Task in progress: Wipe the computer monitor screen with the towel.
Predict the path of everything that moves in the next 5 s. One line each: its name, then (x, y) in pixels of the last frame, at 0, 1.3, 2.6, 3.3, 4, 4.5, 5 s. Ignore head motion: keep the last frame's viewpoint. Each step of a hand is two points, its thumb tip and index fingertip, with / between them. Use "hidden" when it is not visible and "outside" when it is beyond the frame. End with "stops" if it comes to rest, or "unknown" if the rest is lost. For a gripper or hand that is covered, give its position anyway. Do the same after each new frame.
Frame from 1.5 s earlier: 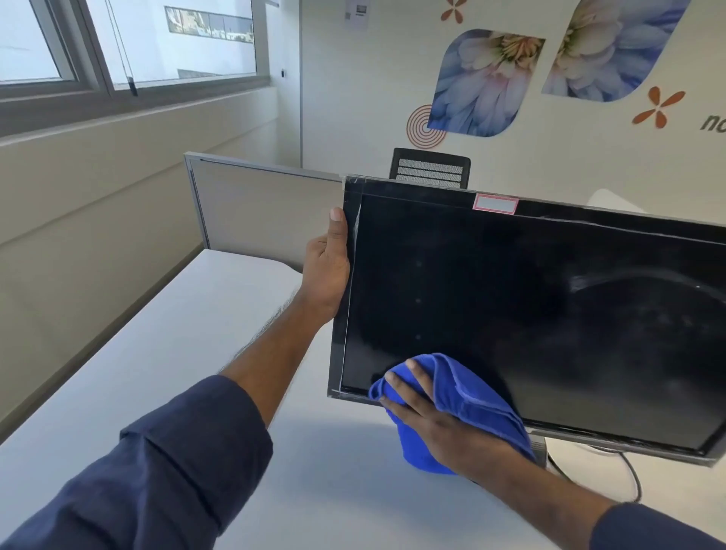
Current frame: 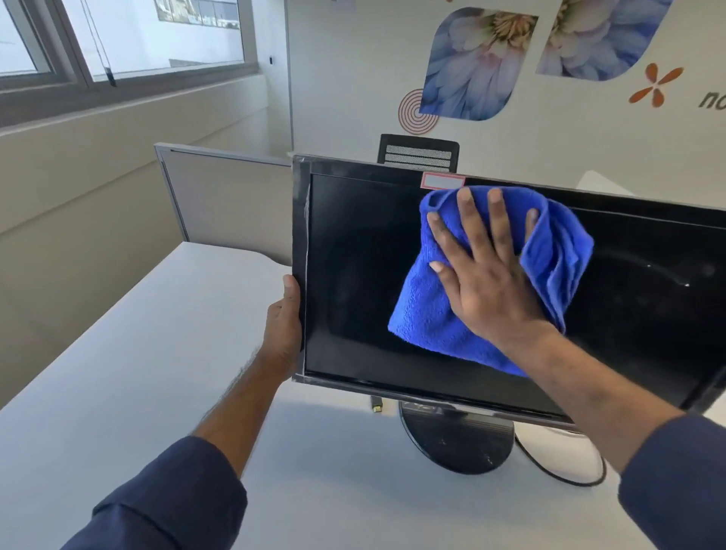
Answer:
blue microfiber towel: (490, 278) (413, 389) (554, 303) (583, 369) (429, 287) (577, 300) outside
left hand: (290, 274)/(327, 288) (287, 273)/(321, 294) (290, 273)/(320, 299) (290, 273)/(320, 300) (290, 273)/(311, 305) (291, 272)/(310, 306) (290, 274)/(321, 303)
right hand: (435, 255)/(437, 209) (382, 391)/(346, 370) (498, 273)/(507, 231) (550, 358)/(517, 327) (386, 278)/(375, 233) (536, 273)/(555, 225) (681, 285)/outside

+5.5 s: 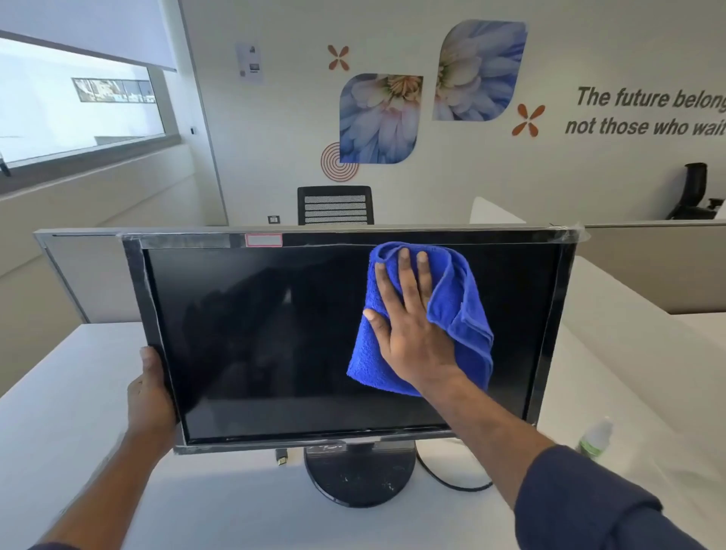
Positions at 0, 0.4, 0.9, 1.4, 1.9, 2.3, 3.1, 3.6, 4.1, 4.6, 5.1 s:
blue microfiber towel: (422, 320) (478, 321) (544, 329) (478, 325) (419, 349) (470, 332) (500, 342) (527, 403) (467, 451) (480, 469) (396, 485)
left hand: (144, 345)/(178, 351) (222, 296)/(218, 285) (422, 227)/(404, 233) (421, 222)/(411, 225) (419, 223)/(412, 222) (419, 225)/(412, 225) (419, 225)/(411, 224) (422, 224)/(412, 223) (421, 226)/(408, 228) (421, 225)/(404, 230) (421, 226)/(403, 233)
right hand: (370, 304)/(383, 259) (429, 303)/(444, 260) (514, 298)/(543, 258) (419, 312)/(425, 270) (358, 371)/(341, 334) (404, 342)/(414, 283) (442, 313)/(497, 267) (500, 360)/(544, 341) (445, 406)/(489, 409) (481, 418)/(512, 423) (359, 461)/(374, 434)

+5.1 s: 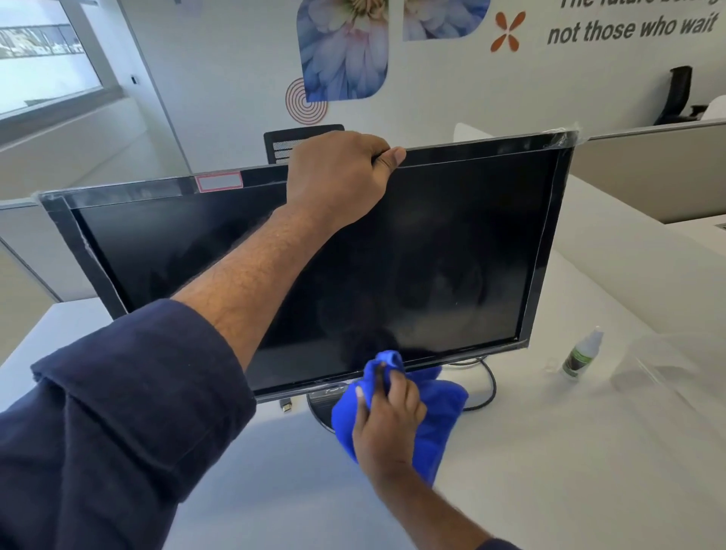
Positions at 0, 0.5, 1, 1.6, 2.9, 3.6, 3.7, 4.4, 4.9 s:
blue microfiber towel: (399, 414) (424, 416) (389, 423) (342, 433) (398, 342) (371, 353) (390, 357) (423, 329) (475, 230)
left hand: (401, 141)/(381, 155) (367, 168)/(358, 147) (306, 165)/(310, 147) (306, 162)/(311, 144) (304, 165)/(313, 150) stops
right hand: (361, 398)/(373, 371) (409, 394)/(415, 368) (365, 396)/(355, 370) (310, 415)/(290, 400) (367, 354)/(348, 320) (361, 369)/(314, 344) (381, 364)/(335, 346) (402, 335)/(365, 315) (428, 224)/(422, 181)

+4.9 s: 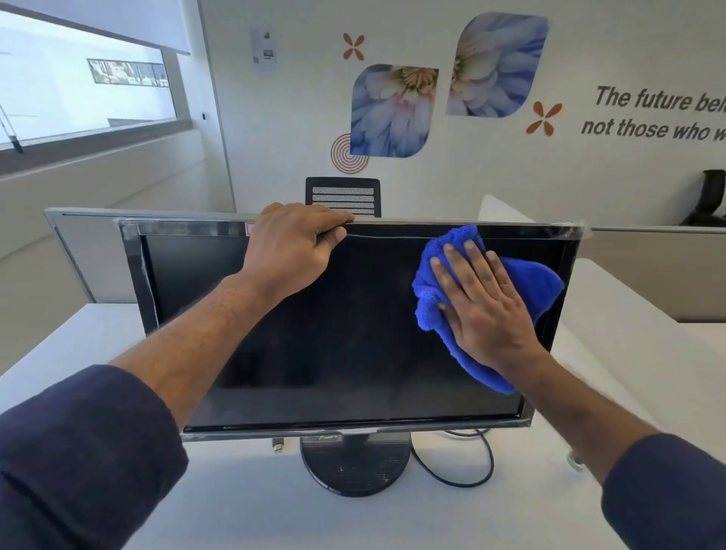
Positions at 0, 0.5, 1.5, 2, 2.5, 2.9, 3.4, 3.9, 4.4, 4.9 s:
blue microfiber towel: (485, 306) (522, 354) (407, 436) (417, 430) (430, 454) (413, 460) (394, 479) (408, 513) (462, 544) (640, 539)
left hand: (340, 226)/(348, 214) (342, 226)/(351, 213) (342, 227)/(349, 211) (390, 385)/(377, 348) (427, 403)/(430, 405) (423, 404)/(430, 389) (367, 408)/(376, 405) (331, 467)/(354, 450) (405, 523)/(408, 506) (598, 510)/(579, 475)
right hand: (442, 293)/(441, 254) (498, 329)/(525, 299) (388, 413)/(372, 386) (437, 394)/(432, 358) (427, 443)/(441, 382) (447, 440)/(468, 399) (435, 472)/(427, 443) (450, 461)/(449, 459) (495, 470)/(489, 469) (672, 508)/(649, 475)

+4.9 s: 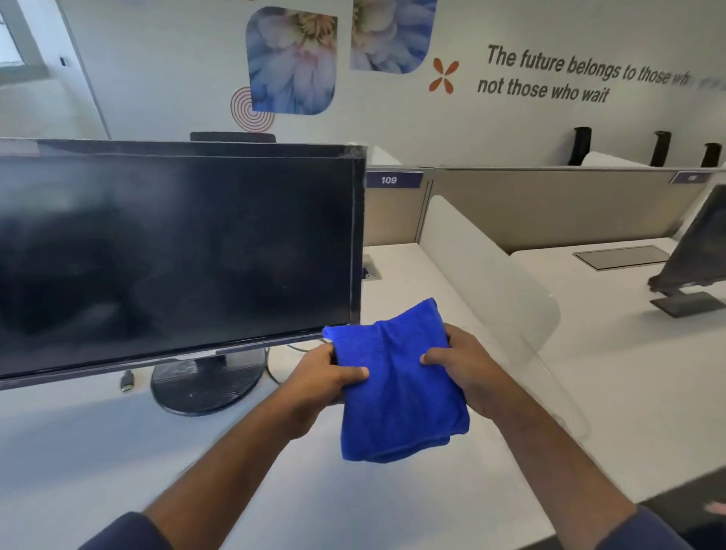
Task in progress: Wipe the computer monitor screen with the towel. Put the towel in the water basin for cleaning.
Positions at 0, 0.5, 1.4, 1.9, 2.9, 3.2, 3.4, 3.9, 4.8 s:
blue microfiber towel: (399, 386) (552, 363) (552, 392) (538, 402) (524, 415) (540, 417) (539, 419) (529, 428) (536, 424)
left hand: (369, 370)/(364, 350) (498, 359)/(482, 339) (493, 379)/(514, 348) (477, 359)/(489, 366) (487, 399)/(490, 400) (488, 382)/(506, 378) (486, 386)/(494, 390) (477, 411)/(486, 401) (493, 401)/(505, 373)
right hand: (423, 359)/(415, 341) (544, 347)/(534, 334) (515, 387)/(490, 354) (522, 417)/(528, 414) (518, 423)/(516, 397) (527, 393)/(497, 381) (532, 406)/(498, 391) (523, 440)/(501, 408) (538, 423)/(505, 400)

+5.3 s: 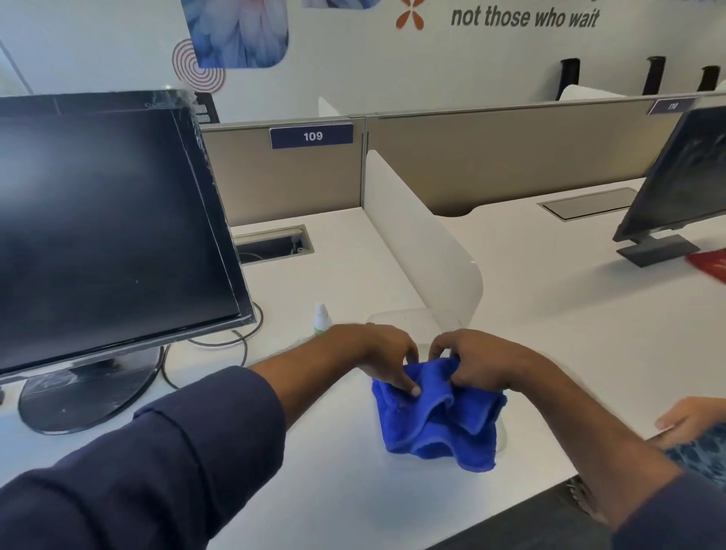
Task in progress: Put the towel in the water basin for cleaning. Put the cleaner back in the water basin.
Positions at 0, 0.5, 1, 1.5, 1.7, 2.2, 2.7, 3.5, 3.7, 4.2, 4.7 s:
blue microfiber towel: (438, 412) (427, 428) (431, 430) (427, 418) stops
small white spray bottle with green label: (322, 320) (322, 320) (322, 320) (322, 320) (322, 320) (320, 324) (321, 325) (265, 363) (240, 380) (189, 398) (187, 405)
small clear bottle cap: (308, 345) (308, 345) (308, 345) (308, 345) (308, 345) (308, 345) (304, 339) (209, 366) (175, 371) (136, 359) (140, 368)
left hand: (421, 391)/(413, 365) (405, 408)/(399, 381) (409, 389)/(390, 389) (310, 378)/(316, 374) (276, 384)/(279, 373) (292, 351)/(284, 334) (309, 340)/(304, 331) (204, 371)/(212, 358) (168, 367)/(183, 349) (124, 359)/(140, 343) (131, 370)/(143, 352)
right hand: (453, 379)/(432, 365) (452, 395)/(451, 399) (443, 394)/(443, 404) (375, 342)/(374, 326) (319, 336)/(335, 300) (311, 322)/(327, 317) (316, 324)/(326, 317) (249, 352)/(252, 323) (221, 378)/(228, 357) (173, 406)/(171, 379) (164, 412)/(168, 386)

